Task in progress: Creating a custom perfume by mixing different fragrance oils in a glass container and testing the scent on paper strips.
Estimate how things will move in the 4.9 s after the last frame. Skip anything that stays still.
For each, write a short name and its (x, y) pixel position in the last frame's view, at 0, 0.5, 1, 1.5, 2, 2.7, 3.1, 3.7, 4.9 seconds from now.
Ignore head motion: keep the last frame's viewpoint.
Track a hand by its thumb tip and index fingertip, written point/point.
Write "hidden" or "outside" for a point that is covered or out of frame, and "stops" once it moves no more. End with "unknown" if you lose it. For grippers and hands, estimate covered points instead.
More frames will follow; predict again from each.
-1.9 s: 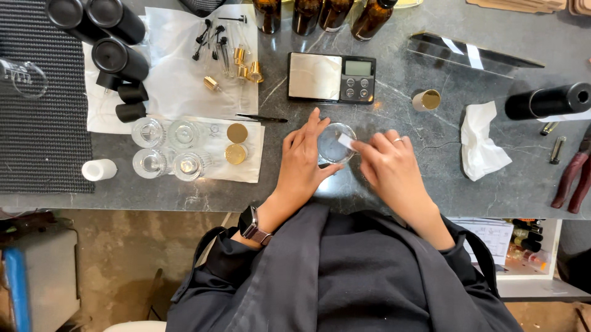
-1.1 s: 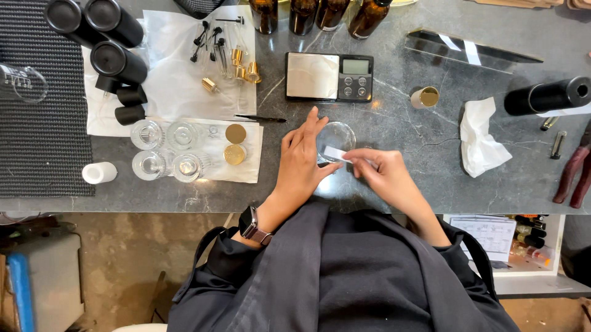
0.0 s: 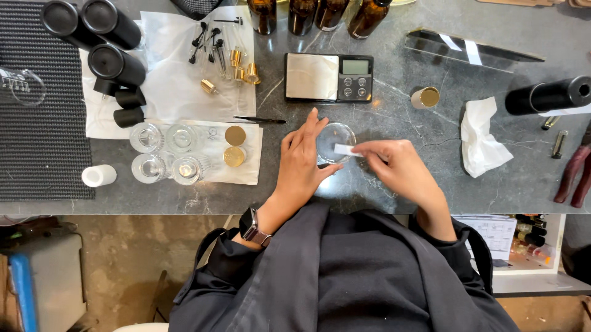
white paper test strip: (346, 149) (342, 136) (330, 146) (343, 155) (347, 140) (344, 142) (337, 154) (441, 312) (361, 143)
right hand: (364, 150)/(350, 145) (362, 149)/(348, 145) (356, 151)/(342, 145) (359, 148)/(348, 146) (364, 146)/(352, 143) (372, 151)/(357, 133) (358, 163)/(343, 150) (468, 276)/(455, 258) (388, 154)/(375, 143)

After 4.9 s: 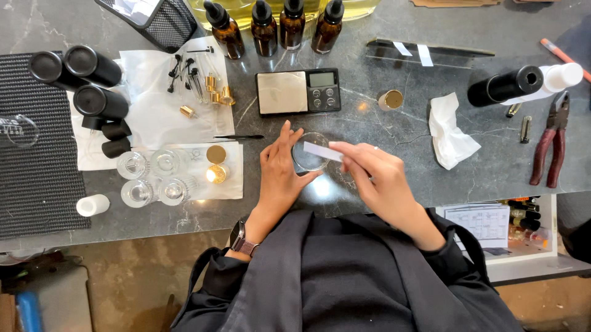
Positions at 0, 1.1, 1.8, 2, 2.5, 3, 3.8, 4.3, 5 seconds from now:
white paper test strip: (323, 152) (481, 44) (464, 49) (469, 52) (452, 70) (458, 63) stops
white tissue: (449, 133) (449, 133) (449, 133) (449, 133) (449, 133) (449, 133) (316, 127) (317, 129) (339, 153)
left hand: (319, 173)/(286, 122) (364, 184)/(372, 128) (367, 184)/(372, 128) (367, 185)/(373, 129) (365, 186)/(369, 131) (348, 185)/(345, 126) (325, 178)/(302, 122) (323, 177)/(296, 125) (325, 178)/(317, 130)
right hand: (348, 159)/(335, 151) (474, 39)/(468, 42) (458, 47)/(458, 45) (462, 46)/(460, 51) (457, 54)/(452, 60) (466, 110)/(471, 85) (329, 146)/(316, 152) (329, 145)/(320, 156) (366, 175)/(355, 173)

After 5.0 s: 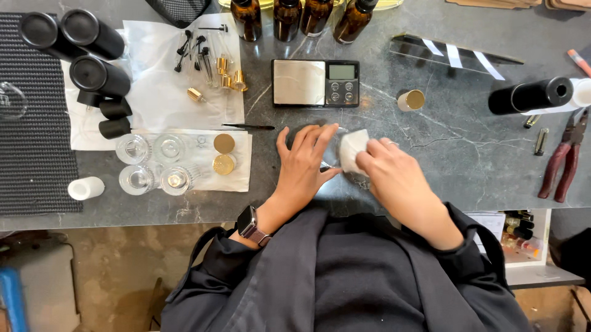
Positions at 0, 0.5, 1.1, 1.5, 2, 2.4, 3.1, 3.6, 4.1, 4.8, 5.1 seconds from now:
white tissue: (353, 149) (334, 137) (328, 142) (330, 133) (350, 141) (332, 130) (345, 131) (340, 156) (361, 136) (356, 130) (360, 137)
left hand: (336, 174)/(335, 124) (336, 168)/(328, 128) (335, 171)/(318, 121) (332, 170)/(317, 122) (333, 171)/(318, 125) (332, 168)/(318, 125) (334, 172)/(320, 128) stops
right hand: (380, 175)/(370, 172) (348, 165)/(330, 157) (334, 144)/(329, 149) (329, 142)/(329, 147) (339, 146)/(342, 152) (329, 137)/(331, 143) (345, 140)/(341, 151) (341, 152)/(337, 164) (351, 142)/(348, 154) stops

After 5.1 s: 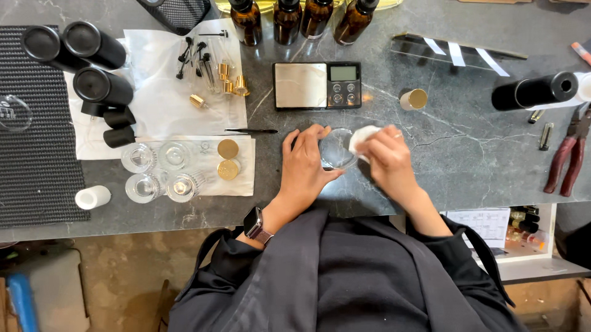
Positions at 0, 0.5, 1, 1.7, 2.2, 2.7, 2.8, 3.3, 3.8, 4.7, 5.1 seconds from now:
white tissue: (363, 140) (454, 140) (473, 161) stops
amber glass bottle: (287, 25) (287, 25) (287, 25) (344, 160) (353, 198) (331, 183) (307, 174) (290, 160) (293, 161) (313, 171) (312, 184)
black-capped glass dropper: (288, 3) (288, 3) (288, 3) (395, 159) (410, 185) (432, 134) (421, 119) (381, 117) (382, 118) (360, 135) (355, 169)
left hand: (337, 174)/(322, 132) (339, 173)/(323, 126) (334, 178)/(316, 129) (347, 186)/(329, 140) (342, 211)/(360, 207) (318, 188)/(333, 194) (298, 180)/(313, 177) (285, 166)/(294, 158) (287, 165)/(295, 158) (306, 175)/(314, 165) (305, 180)/(321, 185)
right hand: (349, 147)/(351, 156) (453, 129)/(453, 129) (326, 26)/outside (369, 174)/(382, 144) (434, 190)/(418, 172) (448, 134)/(435, 124) (437, 115)/(426, 109) (393, 112)/(385, 109) (393, 112)/(385, 111) (377, 125)/(370, 116) (359, 172)/(360, 161)

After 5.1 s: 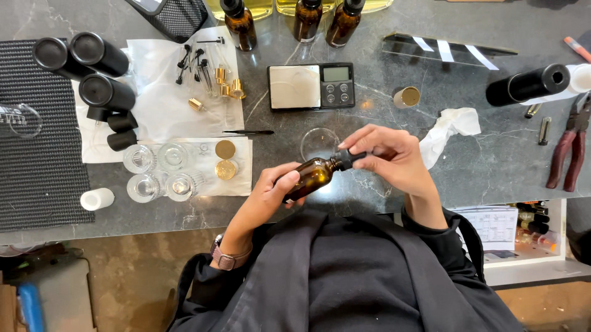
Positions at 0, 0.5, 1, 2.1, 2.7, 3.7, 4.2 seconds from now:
amber glass bottle: (307, 178) (317, 183) (324, 178) hidden (278, 26) stops
black-capped glass dropper: (347, 160) (358, 165) (360, 161) hidden (277, 1) stops
amber glass bottle: (241, 30) (241, 30) (241, 30) (241, 30) (279, 121) (337, 158) (295, 142)
black-capped glass dropper: (232, 6) (232, 6) (232, 6) (232, 6) (318, 83) (402, 134) (408, 110)
left hand: (300, 172)/(316, 178) (305, 176)/(321, 192) (311, 174)/(326, 185) (282, 155)/(272, 128) (281, 152)/(240, 118) (319, 181)/(307, 147) (276, 153)/(272, 132)
right hand: (352, 162)/(352, 152) (358, 163)/(366, 160) (354, 169)/(345, 144) (236, 15)/outside (296, 92)/(303, 62) (420, 129)/(411, 124) (422, 107)/(411, 102)

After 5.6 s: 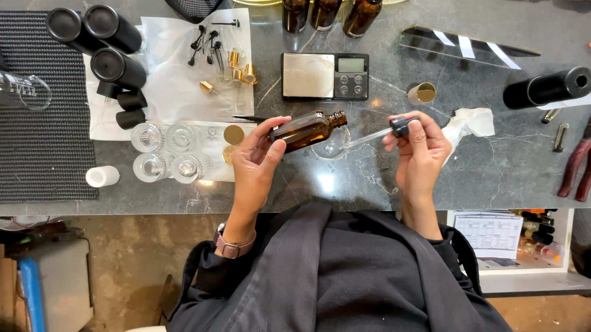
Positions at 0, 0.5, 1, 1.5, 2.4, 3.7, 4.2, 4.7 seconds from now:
amber glass bottle: (305, 131) (323, 144) (319, 153) (324, 152) (318, 157) (242, 13) stops
black-capped glass dropper: (400, 127) (384, 127) (365, 157) (375, 154) (362, 152) hidden hidden hidden
left hand: (283, 139)/(281, 119) (300, 150)/(298, 127) (293, 147)/(299, 129) (300, 151)/(304, 130) (290, 161)/(291, 135) (258, 160)/(258, 152) (255, 155)/(257, 150) (188, 141)/(186, 121)
right hand: (416, 120)/(406, 118) (405, 122)/(399, 113) (368, 166)/(369, 157) (370, 166)/(372, 139) (359, 148)/(360, 149) outside unknown

